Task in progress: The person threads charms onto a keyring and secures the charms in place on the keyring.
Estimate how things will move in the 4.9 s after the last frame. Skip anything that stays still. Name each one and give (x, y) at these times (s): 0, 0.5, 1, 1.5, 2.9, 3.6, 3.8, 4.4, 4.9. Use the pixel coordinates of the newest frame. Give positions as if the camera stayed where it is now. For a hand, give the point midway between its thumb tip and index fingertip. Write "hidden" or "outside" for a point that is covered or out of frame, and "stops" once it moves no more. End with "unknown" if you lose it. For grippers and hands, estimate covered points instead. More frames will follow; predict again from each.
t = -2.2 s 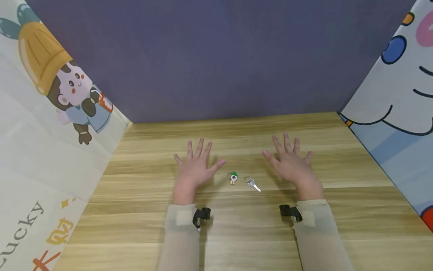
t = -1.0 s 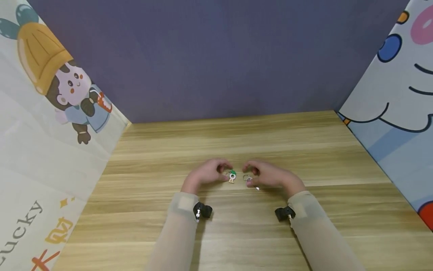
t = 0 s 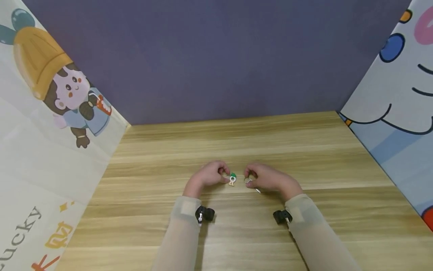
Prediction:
green and white charm: (232, 178) (234, 179) (219, 169) (219, 156) (233, 158) (234, 159) (233, 159) (236, 154) (237, 158)
silver key with keyring: (250, 183) (252, 184) (257, 179) (258, 167) (241, 153) stops
left hand: (232, 179) (229, 180) (221, 165) (219, 150) (231, 148) (230, 148) (231, 148) (235, 149) (235, 151)
right hand: (248, 183) (252, 182) (260, 176) (257, 163) (236, 151) stops

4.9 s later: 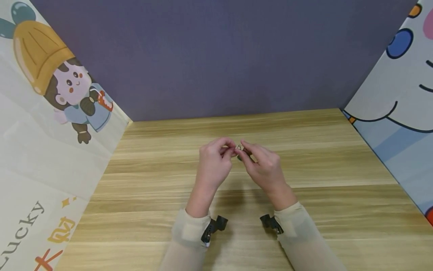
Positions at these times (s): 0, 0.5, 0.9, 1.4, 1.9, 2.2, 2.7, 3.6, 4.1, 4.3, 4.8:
green and white charm: (239, 156) (240, 156) (236, 161) (232, 167) (229, 174) hidden hidden (239, 165) (232, 164) (234, 168) (239, 177)
silver key with keyring: (243, 151) (242, 148) (244, 152) (245, 155) (244, 159) (245, 156) (247, 155) (245, 152) (249, 157) stops
left hand: (237, 148) (240, 148) (242, 153) (242, 159) (239, 162) (241, 159) (241, 156) (240, 152) (246, 158) stops
right hand: (240, 148) (242, 145) (242, 149) (240, 156) (241, 165) (242, 162) (244, 160) (244, 157) (249, 161) stops

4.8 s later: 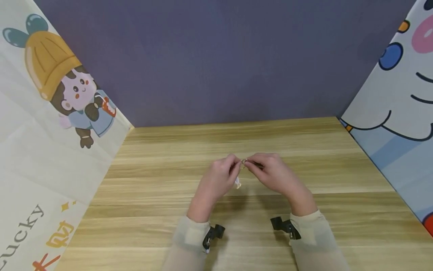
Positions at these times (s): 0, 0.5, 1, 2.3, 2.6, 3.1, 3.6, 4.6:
green and white charm: (237, 181) (240, 176) (237, 174) (241, 168) (237, 163) (242, 172) (243, 176) (240, 163)
silver key with keyring: (247, 162) (245, 158) (244, 157) (243, 155) (241, 154) (244, 159) (243, 162) (242, 156)
left hand: (242, 165) (239, 160) (238, 158) (237, 157) (237, 156) (239, 161) (239, 164) (238, 158)
right hand: (246, 166) (244, 162) (243, 160) (243, 157) (242, 157) (244, 163) (244, 166) (242, 161)

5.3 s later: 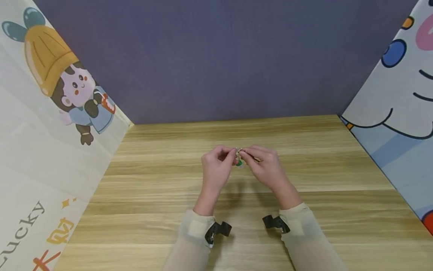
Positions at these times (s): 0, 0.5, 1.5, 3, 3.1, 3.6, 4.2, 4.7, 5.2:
green and white charm: (239, 163) (242, 159) (241, 163) (239, 163) (237, 165) (223, 158) (221, 159) (226, 159) (215, 159)
silver key with keyring: (244, 152) (244, 152) (244, 153) (246, 153) (246, 153) (251, 152) (239, 166) (229, 177) (245, 165)
left hand: (239, 151) (241, 151) (238, 151) (240, 155) (240, 154) (237, 158) (233, 162) (239, 162) (226, 162)
right hand: (242, 155) (245, 154) (243, 157) (247, 154) (247, 154) (253, 153) (254, 166) (230, 173) (243, 167)

